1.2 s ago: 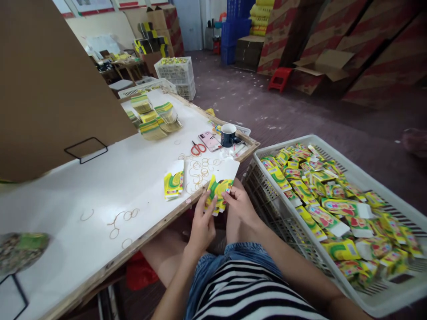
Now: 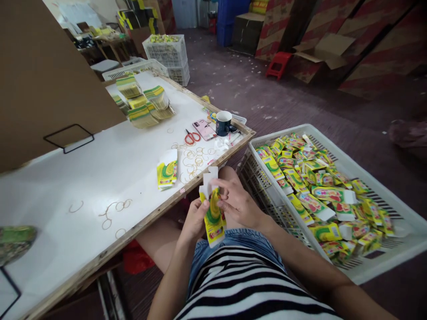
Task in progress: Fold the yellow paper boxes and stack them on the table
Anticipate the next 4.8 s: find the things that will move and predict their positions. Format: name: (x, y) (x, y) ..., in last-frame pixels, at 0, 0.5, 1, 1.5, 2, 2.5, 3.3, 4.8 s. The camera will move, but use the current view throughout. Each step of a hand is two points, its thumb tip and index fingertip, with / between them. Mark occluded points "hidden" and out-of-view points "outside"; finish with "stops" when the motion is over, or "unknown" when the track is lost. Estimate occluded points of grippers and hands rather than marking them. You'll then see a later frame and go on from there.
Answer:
yellow paper box: (213, 212) (210, 203) (208, 200) (211, 195) (218, 208) (224, 212) (223, 211) (319, 222)
white plastic crate of folded boxes: (320, 203) (320, 203) (320, 203) (320, 203) (320, 203) (320, 203) (320, 203) (313, 185)
left hand: (209, 201)/(220, 201) (215, 199)/(212, 196) (210, 198)/(209, 193) (213, 202)/(197, 186) (217, 216)/(209, 199) (223, 213)/(214, 190) (225, 209)/(219, 191) (277, 180)/(259, 169)
right hand: (221, 200)/(215, 181) (216, 206)/(212, 196) (215, 203)/(214, 206) (218, 201)/(217, 192) (222, 206)/(216, 189) (228, 194)/(222, 190) (225, 203)/(222, 192) (372, 235)/(375, 240)

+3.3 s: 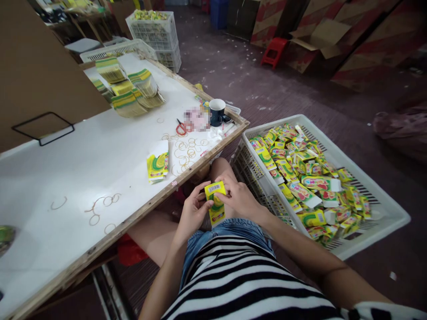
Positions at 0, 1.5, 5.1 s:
yellow paper box: (216, 203) (305, 210) (305, 210)
white plastic crate of folded boxes: (312, 187) (313, 173) hidden
left hand: (216, 201)/(211, 183) (268, 170)/(251, 160) unknown
right hand: (217, 195)/(214, 184) (351, 219)/(353, 223) unknown

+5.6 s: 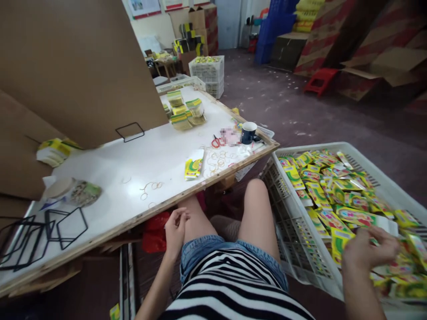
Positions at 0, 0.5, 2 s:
left hand: (185, 213)/(186, 211) (161, 198)/(162, 196) (199, 161)/(187, 156)

